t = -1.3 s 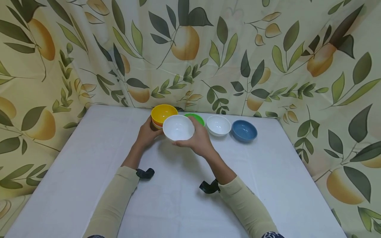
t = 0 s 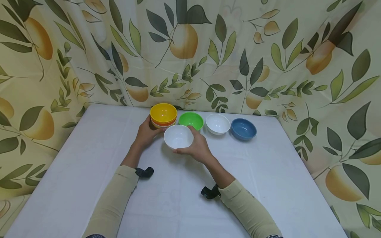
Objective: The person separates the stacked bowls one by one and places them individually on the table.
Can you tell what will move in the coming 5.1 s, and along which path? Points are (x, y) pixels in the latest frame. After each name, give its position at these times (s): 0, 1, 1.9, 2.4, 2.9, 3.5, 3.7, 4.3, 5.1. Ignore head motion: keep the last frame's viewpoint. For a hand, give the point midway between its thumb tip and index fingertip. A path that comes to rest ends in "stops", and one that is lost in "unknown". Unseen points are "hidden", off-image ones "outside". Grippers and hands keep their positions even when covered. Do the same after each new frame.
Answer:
right hand: (187, 137) (185, 142) (185, 144) (185, 144) (186, 144) (187, 144) (188, 144) (188, 132) (176, 110)

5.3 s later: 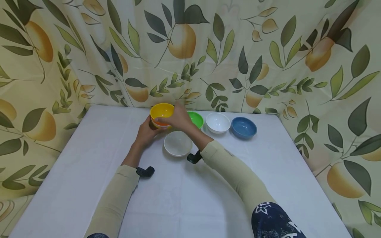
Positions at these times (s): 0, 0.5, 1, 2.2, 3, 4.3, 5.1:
yellow bowl: (163, 112) (162, 112) (162, 112) (162, 110) (163, 110) (185, 115) (191, 120)
right hand: (172, 110) (169, 115) (169, 116) (171, 113) (172, 112) (194, 116) (199, 121)

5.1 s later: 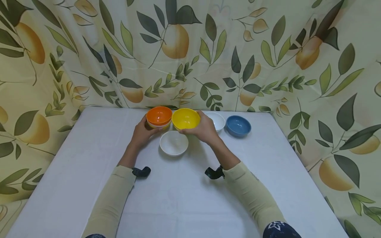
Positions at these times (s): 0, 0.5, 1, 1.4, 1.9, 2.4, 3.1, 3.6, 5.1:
yellow bowl: (186, 120) (190, 123) (195, 129) (200, 133) (203, 135) (207, 138) (206, 140) stops
right hand: (194, 120) (197, 124) (202, 131) (208, 133) (211, 137) (214, 140) stops

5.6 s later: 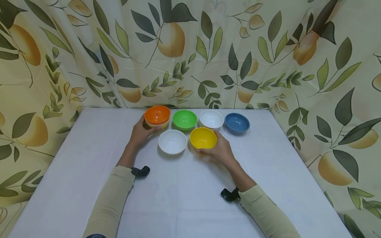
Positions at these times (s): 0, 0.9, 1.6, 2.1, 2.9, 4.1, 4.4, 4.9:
right hand: (211, 140) (209, 130) (188, 117) (175, 109) (168, 116) (167, 117) (167, 116) (166, 113)

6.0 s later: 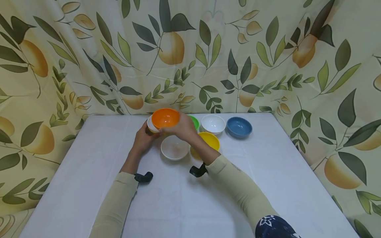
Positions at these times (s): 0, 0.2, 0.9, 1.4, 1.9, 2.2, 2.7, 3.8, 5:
orange bowl: (166, 119) (169, 119) (185, 123) (197, 126) (210, 129) (217, 133) (227, 135) (233, 140) (234, 144)
right hand: (175, 119) (178, 120) (193, 124) (205, 128) (218, 130) (225, 133) (235, 135) (241, 142) (242, 146)

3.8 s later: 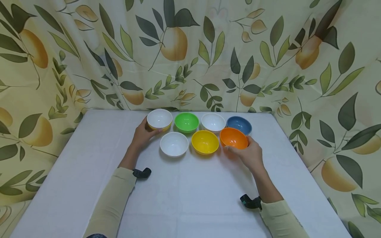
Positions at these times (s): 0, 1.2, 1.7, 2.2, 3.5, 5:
right hand: (241, 142) (241, 146) (241, 147) (242, 147) (233, 132) (170, 115)

